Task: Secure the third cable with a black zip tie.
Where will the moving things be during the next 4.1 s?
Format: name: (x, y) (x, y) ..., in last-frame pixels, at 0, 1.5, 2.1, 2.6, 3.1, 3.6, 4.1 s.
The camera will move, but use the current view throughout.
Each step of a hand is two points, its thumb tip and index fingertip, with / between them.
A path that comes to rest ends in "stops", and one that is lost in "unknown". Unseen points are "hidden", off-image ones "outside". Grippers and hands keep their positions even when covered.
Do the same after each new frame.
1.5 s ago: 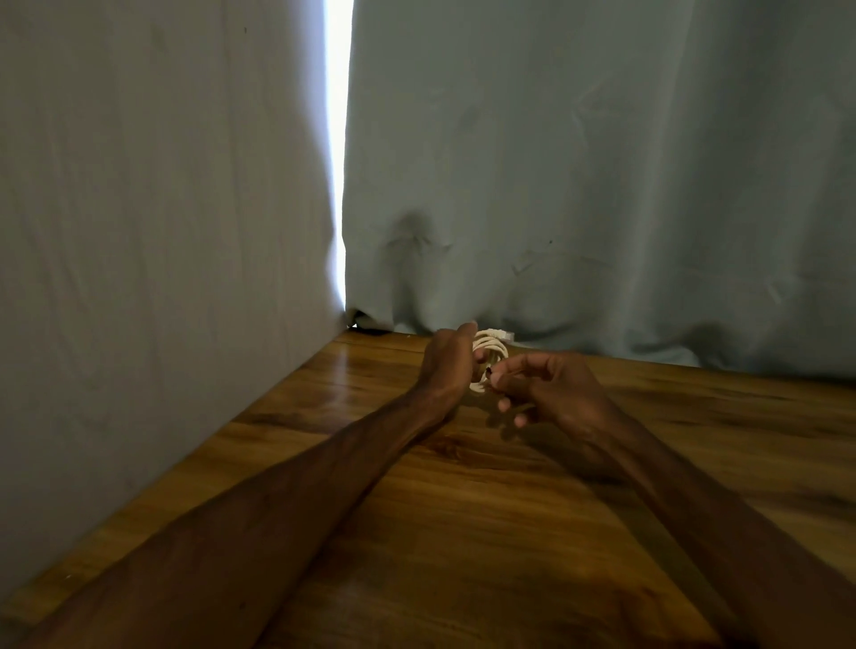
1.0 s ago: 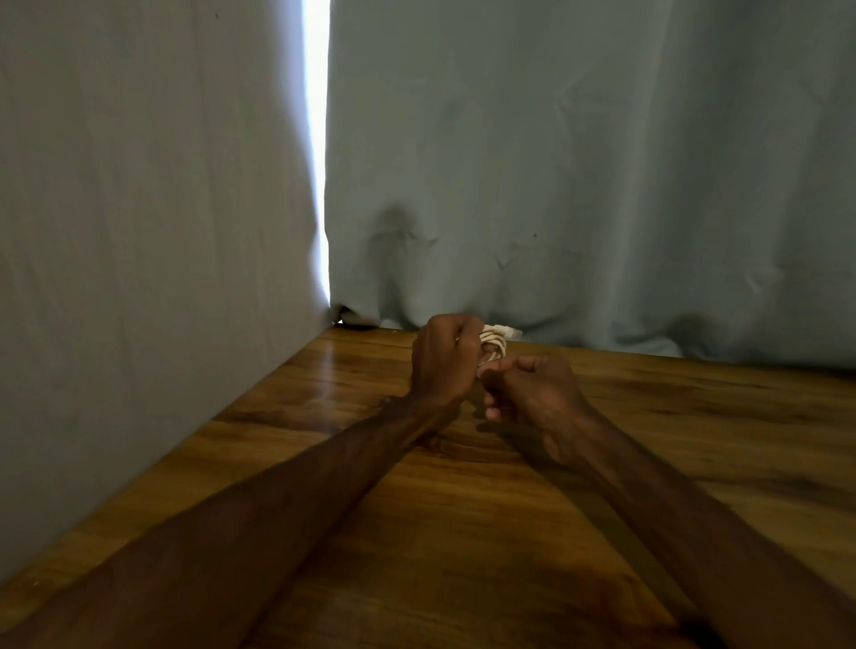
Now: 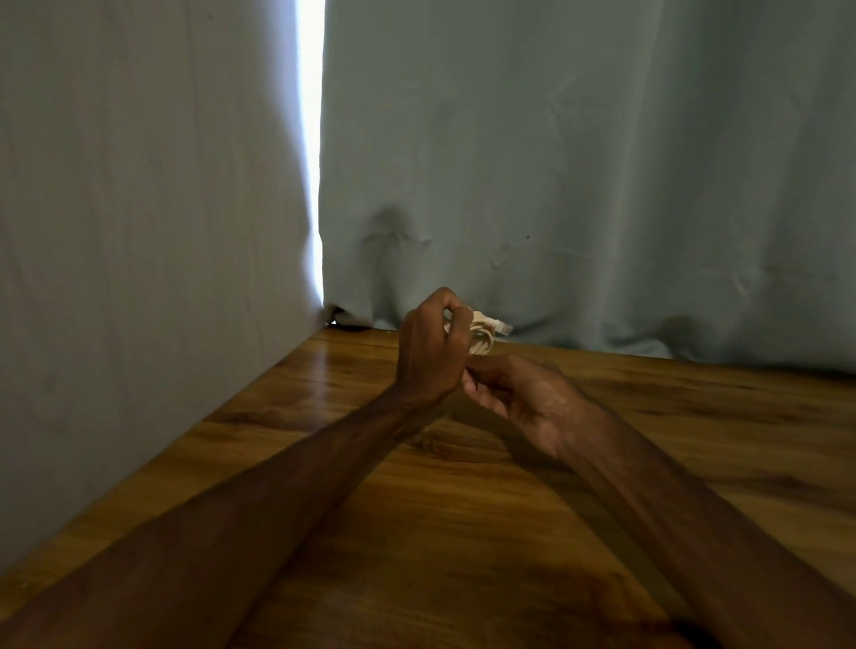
coiled white cable: (480, 335) (493, 369) stops
left hand: (461, 304)/(465, 322) (500, 322)/(493, 341) (498, 328)/(492, 334) (486, 323)/(489, 330) (489, 326)/(489, 332) (494, 328)/(492, 332) (497, 330)/(493, 332)
right hand: (466, 368)/(463, 364) (505, 322)/(509, 322) (512, 330)/(510, 329) (505, 330)/(517, 327) (505, 333)/(507, 331) stops

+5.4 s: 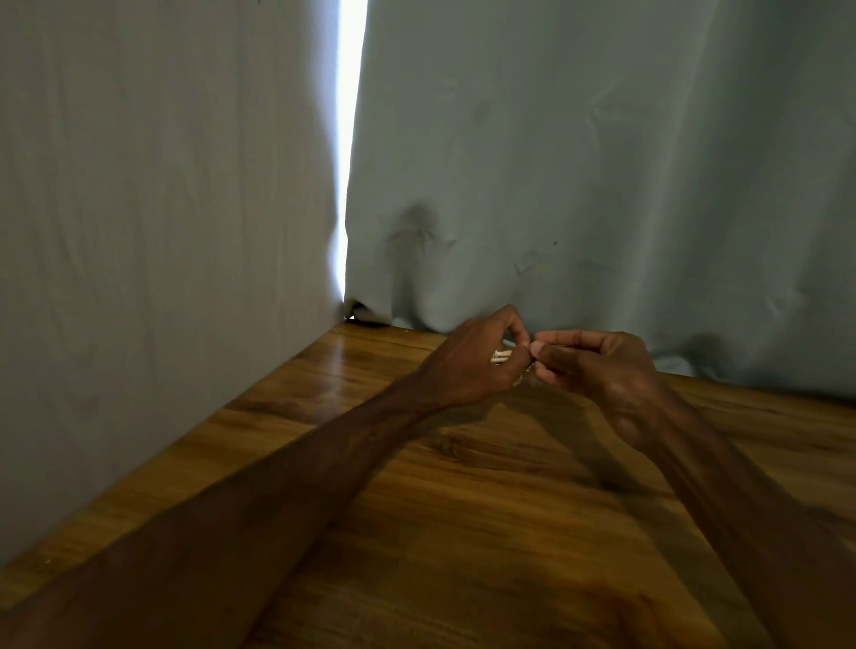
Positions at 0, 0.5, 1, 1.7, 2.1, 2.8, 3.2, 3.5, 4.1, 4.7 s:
coiled white cable: (503, 357) (509, 368) (515, 402) (520, 408) (532, 405) (550, 427) (533, 417) (518, 420) (547, 425) (534, 410)
black zip tie: hidden (539, 366) (536, 373) (531, 379) (539, 384) (554, 393) (539, 385) (524, 386) (552, 389) (542, 369)
left hand: (528, 344)/(521, 341) (534, 359)/(530, 356) (533, 361)/(531, 366) (545, 363)/(541, 370) (553, 359)/(540, 387) (557, 368)/(553, 403) (535, 351)/(540, 398) (511, 358)/(522, 396) (552, 380)/(547, 412) (550, 386)/(555, 404)
right hand: (538, 352)/(537, 343) (550, 362)/(538, 359) (555, 361)/(545, 361) (560, 352)/(546, 359) (567, 355)/(554, 356) (572, 359)/(558, 354) (552, 375)/(547, 368) (524, 370)/(523, 366) (558, 368)/(557, 368) (556, 364)/(546, 351)

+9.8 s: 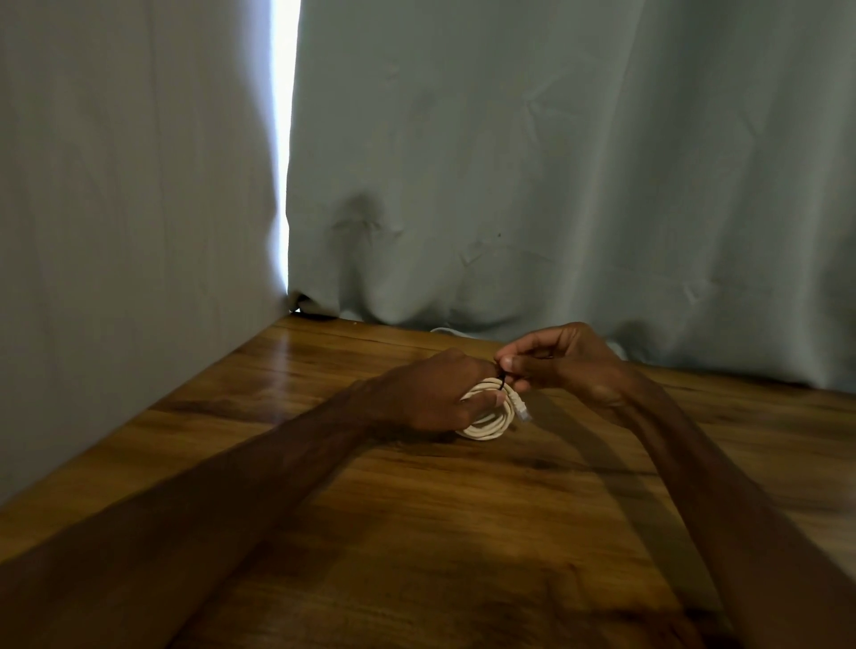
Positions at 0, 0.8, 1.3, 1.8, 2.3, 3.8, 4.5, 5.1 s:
coiled white cable: (488, 409) (489, 410) (489, 411) (488, 410) (483, 401) (473, 387) (481, 382) (488, 383)
black zip tie: (503, 379) (506, 381) (506, 382) (503, 383) (492, 364) (488, 348) (503, 350) (510, 353)
left hand: (500, 389)/(496, 396) (505, 390)/(502, 395) (504, 390)/(501, 398) (507, 390)/(499, 401) (494, 383)/(489, 398) (492, 358)/(475, 386) (502, 361)/(488, 366) (509, 364)/(495, 368)
right hand: (511, 368)/(500, 359) (512, 375)/(503, 362) (516, 371)/(503, 358) (518, 374)/(506, 358) (513, 356)/(494, 345) (498, 345)/(494, 336) (521, 345)/(504, 340) (519, 345)/(507, 340)

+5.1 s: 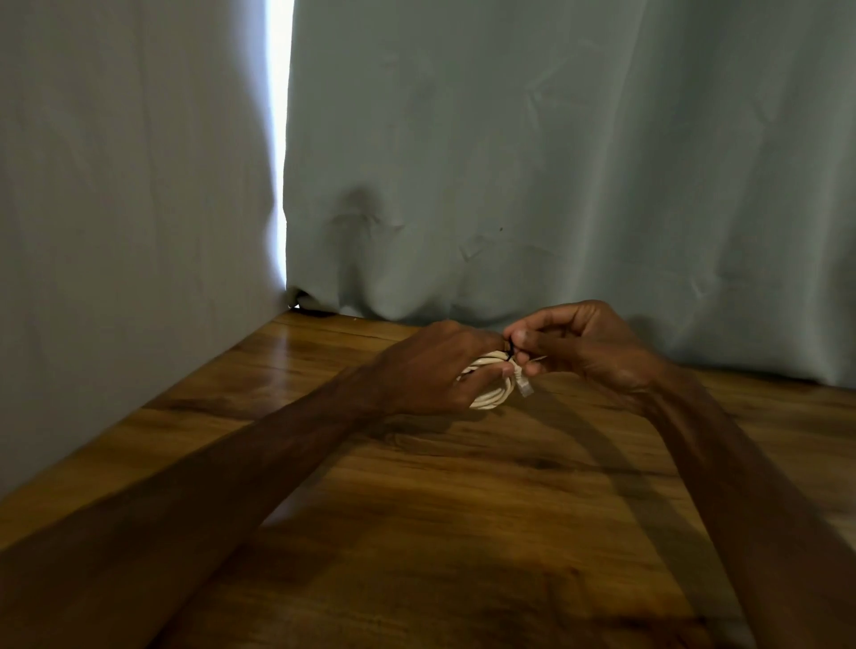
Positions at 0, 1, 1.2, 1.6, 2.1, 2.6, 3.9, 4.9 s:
coiled white cable: (488, 381) (489, 384) (488, 384) (487, 385) (487, 385) (486, 387) (487, 394) (540, 419)
black zip tie: (511, 351) (511, 352) (507, 353) (508, 347) (506, 351) (505, 353) (509, 360) (544, 383)
left hand: (510, 362)/(496, 365) (510, 359)/(500, 367) (509, 358)/(498, 368) (508, 359)/(487, 370) (505, 359)/(488, 369) (506, 360)/(493, 372) (509, 369)/(489, 381) (530, 359)/(529, 407)
right hand: (521, 343)/(509, 337) (520, 345)/(510, 335) (520, 348)/(510, 336) (522, 347)/(510, 335) (516, 347)/(507, 335) (518, 350)/(507, 336) (526, 365)/(515, 350) (566, 414)/(563, 388)

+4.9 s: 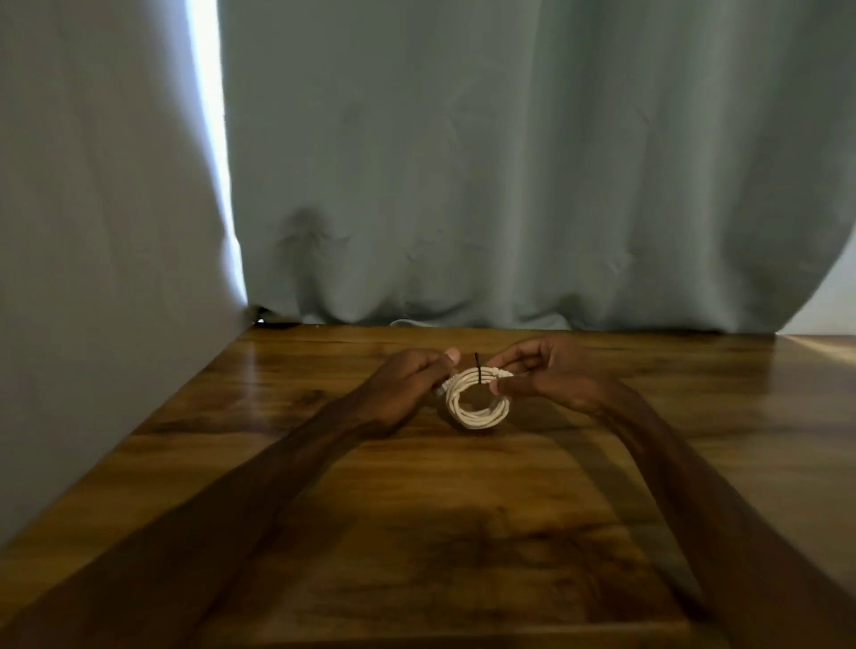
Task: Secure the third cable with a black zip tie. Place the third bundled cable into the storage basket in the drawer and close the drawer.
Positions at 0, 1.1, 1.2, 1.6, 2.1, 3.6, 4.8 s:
coiled white cable: (477, 397) outside outside outside outside hidden hidden
black zip tie: (477, 368) outside outside hidden hidden hidden hidden
left hand: (461, 351)/(464, 390) outside outside outside outside unknown
right hand: (496, 391)/(493, 370) outside outside outside outside unknown

